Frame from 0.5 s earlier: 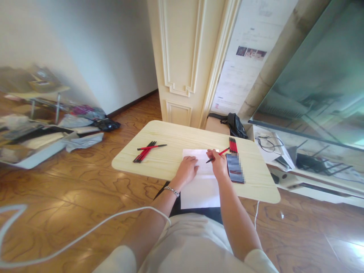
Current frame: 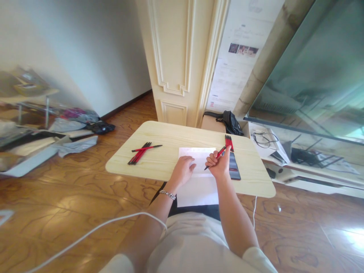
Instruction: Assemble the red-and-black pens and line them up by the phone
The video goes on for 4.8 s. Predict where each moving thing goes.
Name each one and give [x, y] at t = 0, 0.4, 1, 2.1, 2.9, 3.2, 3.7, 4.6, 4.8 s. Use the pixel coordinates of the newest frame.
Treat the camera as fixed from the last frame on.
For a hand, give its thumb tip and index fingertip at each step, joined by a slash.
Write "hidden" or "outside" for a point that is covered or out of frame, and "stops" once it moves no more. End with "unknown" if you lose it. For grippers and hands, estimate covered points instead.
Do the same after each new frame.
red-and-black pen: [217, 157] [215, 156] [207, 159] [235, 147] [233, 144] stops
red-and-black pen (red barrel): [146, 149] [146, 149] [146, 149] [146, 149] [146, 149] [146, 149] [146, 149] [152, 146] [178, 158]
left hand: [195, 165]/[196, 161] [196, 170]/[198, 166] [203, 165]/[204, 160] [211, 173]/[211, 169] [209, 175]/[209, 172] [205, 174]/[205, 172] [159, 157]/[160, 155] [157, 148]/[156, 149] [181, 158]/[180, 157]
right hand: [229, 147]/[217, 157] [226, 145]/[215, 152] [218, 160]/[217, 159] [236, 150]/[237, 150] [233, 147]/[235, 147] [234, 144]/[235, 146] [201, 169]/[200, 164] [201, 166]/[200, 162] [206, 167]/[205, 164]

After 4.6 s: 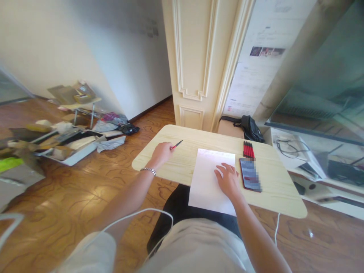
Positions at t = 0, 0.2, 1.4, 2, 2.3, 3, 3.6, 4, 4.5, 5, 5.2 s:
red-and-black pen (red barrel): [172, 148] [195, 161] [213, 176] [212, 177] [218, 177] [215, 179] [215, 182] [215, 185] stops
left hand: [176, 150]/[175, 150] [198, 162]/[197, 160] [209, 173]/[206, 177] [207, 174]/[205, 178] [206, 173]/[204, 178] [219, 178]/[217, 181] [219, 178]/[221, 182] stops
right hand: [218, 171]/[217, 167] [223, 173]/[222, 169] [228, 174]/[225, 172] [210, 163]/[217, 165] [213, 162]/[218, 166] [219, 164]/[214, 167] [223, 164]/[218, 166] [223, 165]/[217, 167] [222, 166]/[216, 166] [221, 167]/[216, 167] [219, 168]/[217, 168]

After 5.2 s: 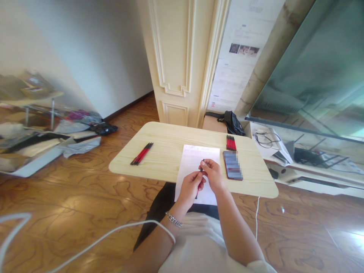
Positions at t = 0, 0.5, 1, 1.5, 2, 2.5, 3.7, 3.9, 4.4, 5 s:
red-and-black pen (red barrel): [200, 180] [200, 180] [199, 180] [199, 181] [195, 186] [190, 185] [194, 184] stops
black pen grip tip: hidden hidden hidden hidden [205, 150] [196, 161] stops
left hand: [202, 174]/[205, 179] [202, 174]/[206, 178] [203, 173]/[206, 177] [203, 174]/[206, 174] [199, 175]/[202, 173] [194, 174]/[196, 172] [198, 175]/[200, 174] [197, 175]/[200, 174] [199, 175]/[201, 174] [201, 176]/[203, 175]
right hand: [203, 163]/[201, 163] [205, 162]/[201, 162] [206, 161]/[201, 161] [204, 163]/[201, 162] [206, 148]/[205, 149] [196, 161]/[198, 161] [201, 160]/[204, 164] [201, 160]/[204, 164] [199, 169]/[198, 172] [204, 161]/[205, 161]

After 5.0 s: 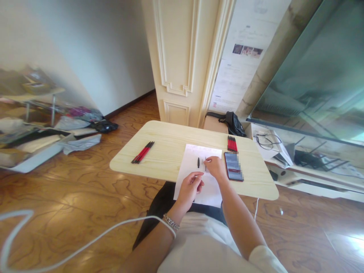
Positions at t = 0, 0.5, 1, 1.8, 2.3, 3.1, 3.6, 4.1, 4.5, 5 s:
red-and-black pen (red barrel): [195, 184] [196, 187] [201, 187] [200, 188] [200, 184] [215, 165] stops
left hand: [202, 176]/[204, 175] [201, 177]/[201, 171] [203, 174]/[201, 169] [204, 176]/[202, 172] [202, 174]/[202, 171] [199, 174]/[199, 171] [196, 178]/[198, 176] [198, 178]/[199, 176] [207, 182]/[207, 180] [206, 181]/[206, 181]
right hand: [205, 161]/[206, 161] [205, 163]/[203, 166] [205, 171]/[198, 173] [209, 161]/[209, 162] [210, 158]/[210, 161] [215, 167]/[214, 167] [213, 165]/[214, 167] [221, 167]/[220, 170] [217, 162]/[216, 163] [208, 157]/[214, 159]

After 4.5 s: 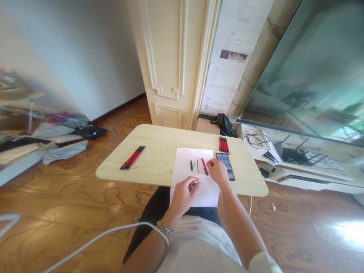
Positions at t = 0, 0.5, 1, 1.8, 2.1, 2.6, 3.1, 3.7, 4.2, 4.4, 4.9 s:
red-and-black pen (red barrel): [205, 167] [205, 168] [203, 168] [188, 179] stops
thin ink refill: [198, 166] [198, 166] [198, 166] [198, 166] [198, 166] [198, 166] [198, 166] [198, 167] [200, 162] [203, 157] [202, 161]
left hand: [199, 184]/[199, 182] [198, 183]/[198, 183] [195, 179]/[196, 176] [192, 177]/[195, 179] [192, 177]/[195, 179] [195, 179]/[198, 179] stops
right hand: [209, 164]/[208, 165] [201, 159]/[206, 161] [204, 158]/[203, 161] [203, 165]/[202, 165] [203, 165]/[202, 166] [201, 169]/[199, 167] [198, 175]/[195, 173] [198, 163]/[200, 166] [202, 162]/[202, 162] [203, 157]/[201, 156] [204, 157]/[203, 158]

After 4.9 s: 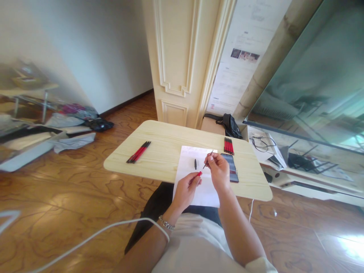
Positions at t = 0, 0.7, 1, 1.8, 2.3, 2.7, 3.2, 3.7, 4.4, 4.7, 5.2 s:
black pen grip tip: [196, 164] [196, 164] [196, 164] [196, 164] [196, 164] [196, 164] [196, 164] [196, 164] [202, 160] [206, 155] [200, 164]
thin ink refill: [208, 160] [206, 167] [201, 167] [199, 164] [201, 165] [201, 166] [202, 167] [199, 170] [197, 164] [201, 165] hidden
right hand: [211, 157]/[209, 157] [206, 169]/[204, 170] [204, 168]/[202, 168] [205, 155]/[203, 154] [209, 155]/[207, 154] [206, 158]/[205, 157] [207, 159]/[206, 159] [201, 167]/[199, 166] [202, 155]/[202, 154] [210, 151]/[209, 149] [203, 160]/[203, 157]

